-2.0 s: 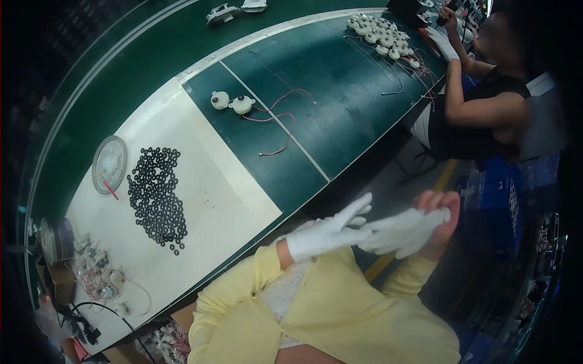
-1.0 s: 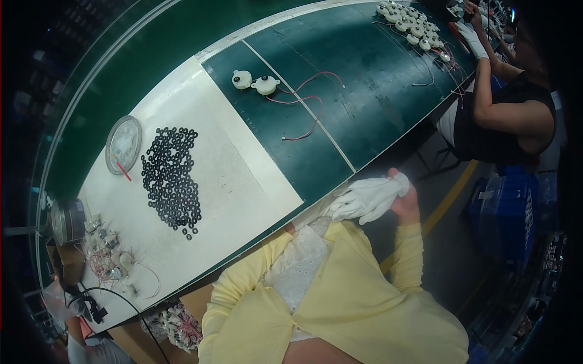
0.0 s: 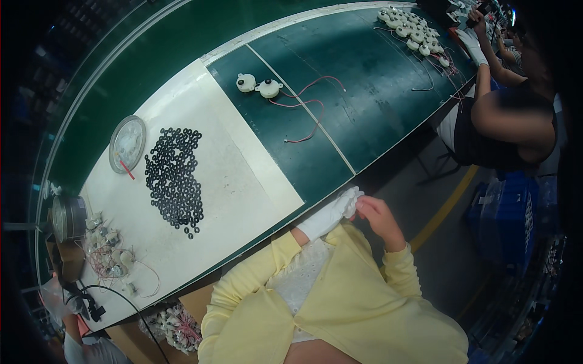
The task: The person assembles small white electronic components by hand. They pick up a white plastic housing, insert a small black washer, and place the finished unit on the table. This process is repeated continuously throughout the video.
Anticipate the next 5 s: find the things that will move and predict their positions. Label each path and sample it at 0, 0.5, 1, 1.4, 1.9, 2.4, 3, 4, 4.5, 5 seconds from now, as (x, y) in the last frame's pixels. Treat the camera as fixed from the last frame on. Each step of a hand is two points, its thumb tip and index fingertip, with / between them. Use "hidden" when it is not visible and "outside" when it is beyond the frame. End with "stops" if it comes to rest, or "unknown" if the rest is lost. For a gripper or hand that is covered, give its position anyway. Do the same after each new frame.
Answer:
left hand: (352, 193)/(363, 195) (354, 207)/(358, 193) (347, 197)/(354, 194) (354, 203)/(351, 200) (358, 205)/(355, 209) (357, 203)/(347, 208) (356, 207)/(345, 211) (373, 226)/(367, 228) (351, 215)/(359, 219) (359, 217)/(369, 216)
right hand: (353, 204)/(351, 212) (357, 202)/(353, 209) (355, 207)/(356, 202) (358, 205)/(360, 202) (368, 190)/(363, 182) (352, 177)/(344, 170) (354, 166)/(342, 159) (432, 189)/(423, 165) (402, 162)/(389, 155) (425, 200)/(380, 181)

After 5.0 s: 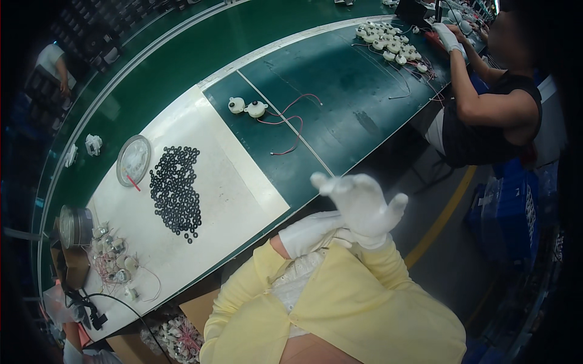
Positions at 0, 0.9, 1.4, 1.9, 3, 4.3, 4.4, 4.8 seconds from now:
left hand: (347, 222)/(358, 221) (361, 215)/(371, 239) (403, 200)/(391, 219) (389, 209)/(370, 232) (357, 210)/(361, 209) (254, 244)/(212, 206) (257, 241)/(222, 204) (193, 260)/(173, 239)
right hand: (403, 195)/(352, 179) (450, 236)/(452, 270) (479, 279)/(460, 315) (462, 224)/(447, 303) (415, 176)/(284, 135) (297, 215)/(211, 180) (288, 204)/(210, 182) (272, 211)/(231, 194)

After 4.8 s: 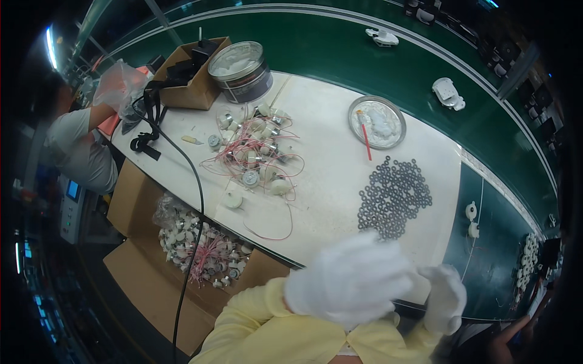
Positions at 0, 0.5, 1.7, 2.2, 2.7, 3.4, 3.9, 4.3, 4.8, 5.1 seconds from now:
white pump motor with red wires: (280, 187) (276, 185) hidden (428, 271) (427, 254) (433, 233) (431, 235) (424, 228) stops
white pump motor with red wires: (233, 199) hidden (251, 213) (231, 212) (227, 214) stops
left hand: (381, 291)/(401, 272) (233, 195)/(218, 183) (263, 208)/(249, 192) (244, 206)/(235, 191) stops
right hand: (451, 325)/(440, 282) (318, 209)/(307, 199) (466, 286)/(467, 233) (423, 271)/(434, 294) (437, 261)/(447, 235) (434, 234)/(432, 226) (433, 241)/(432, 226) (425, 230)/(427, 220) (415, 227)/(424, 219) (413, 227)/(422, 223)

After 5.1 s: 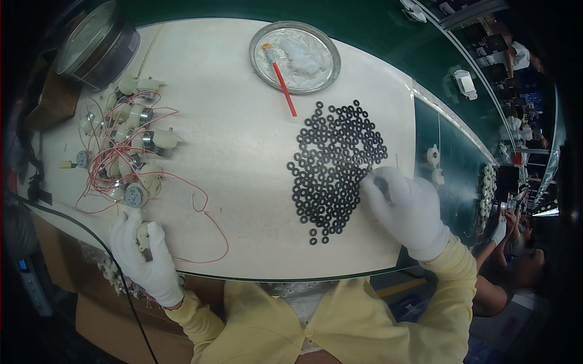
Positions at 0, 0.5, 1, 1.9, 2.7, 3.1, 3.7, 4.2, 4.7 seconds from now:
white pump motor with red wires: (378, 187) (385, 218) (390, 203) (433, 182) stops
white pump motor with red wires: (143, 238) (143, 240) (140, 233) (136, 237) (297, 276) (382, 278) (408, 256) (389, 214) (372, 194)
bunch of white pump motors with tangled red wires: (128, 141) (128, 141) (128, 141) (128, 141) (128, 141) (128, 141) (138, 156) (152, 166) (152, 166)
left hand: (151, 225)/(136, 212) (149, 228)/(133, 213) (147, 222)/(132, 209) (139, 226)/(130, 215) (350, 332)/(352, 322) (352, 271)/(370, 257) (183, 118)/(170, 89) (115, 120)/(107, 94) (190, 168)/(185, 122)
right hand: (367, 186)/(379, 181) (377, 220)/(389, 217) (389, 196)/(394, 192) (450, 213)/(463, 197) (423, 285)/(402, 243) (373, 253)/(352, 281) (402, 239)/(387, 253) (382, 223)/(387, 206) (375, 203)/(370, 182)

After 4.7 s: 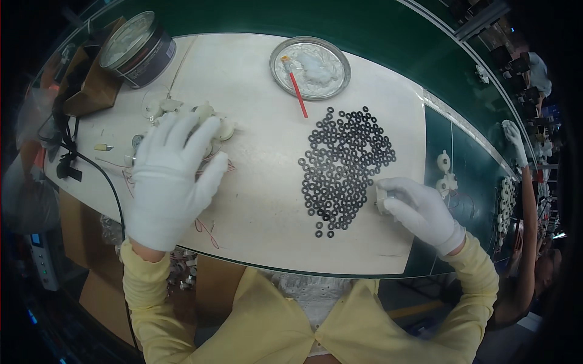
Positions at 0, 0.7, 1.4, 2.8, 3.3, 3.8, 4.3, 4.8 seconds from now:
white pump motor with red wires: (383, 197) (377, 208) (413, 220) (446, 207) stops
white pump motor with red wires: hidden hidden hidden hidden hidden (413, 256) (374, 208) (376, 204)
left hand: (213, 157)/(212, 117) (226, 161)/(220, 126) (219, 153)/(217, 123) (230, 129)/(223, 104) (281, 213)/(284, 203) (258, 154)/(251, 114) (238, 127)/(229, 122) (256, 186)/(255, 162)
right hand: (384, 206)/(381, 186) (373, 218)/(384, 203) (426, 217)/(424, 193) (457, 217)/(474, 190) (344, 259)/(332, 193) (418, 235)/(385, 236) (374, 221)/(374, 201) (379, 215)/(375, 192)

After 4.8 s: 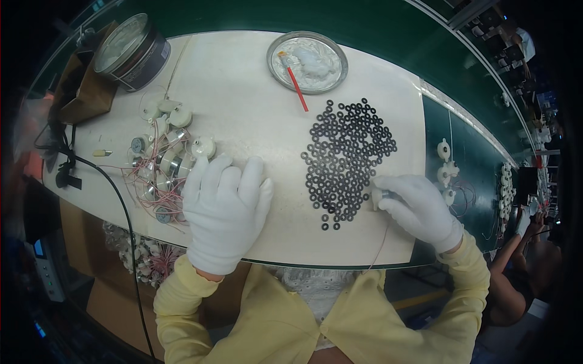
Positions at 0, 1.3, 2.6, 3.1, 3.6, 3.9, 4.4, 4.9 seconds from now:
white pump motor with red wires: (379, 195) (377, 221) (438, 189) stops
white pump motor with red wires: hidden hidden hidden hidden hidden (252, 216) (358, 289) (425, 254)
left hand: (260, 183)/(258, 159) (258, 184)/(259, 157) (249, 182)/(248, 157) (249, 182)/(248, 157) (250, 182)/(250, 157) (264, 213)/(258, 182) (343, 275)/(352, 226) (214, 185)/(224, 156)
right hand: (383, 205)/(378, 182) (374, 227)/(380, 214) (434, 209)/(435, 193) (461, 179)/(467, 156) (459, 181)/(463, 171) (480, 194)/(492, 176) (351, 283)/(335, 260) (436, 242)/(405, 236)

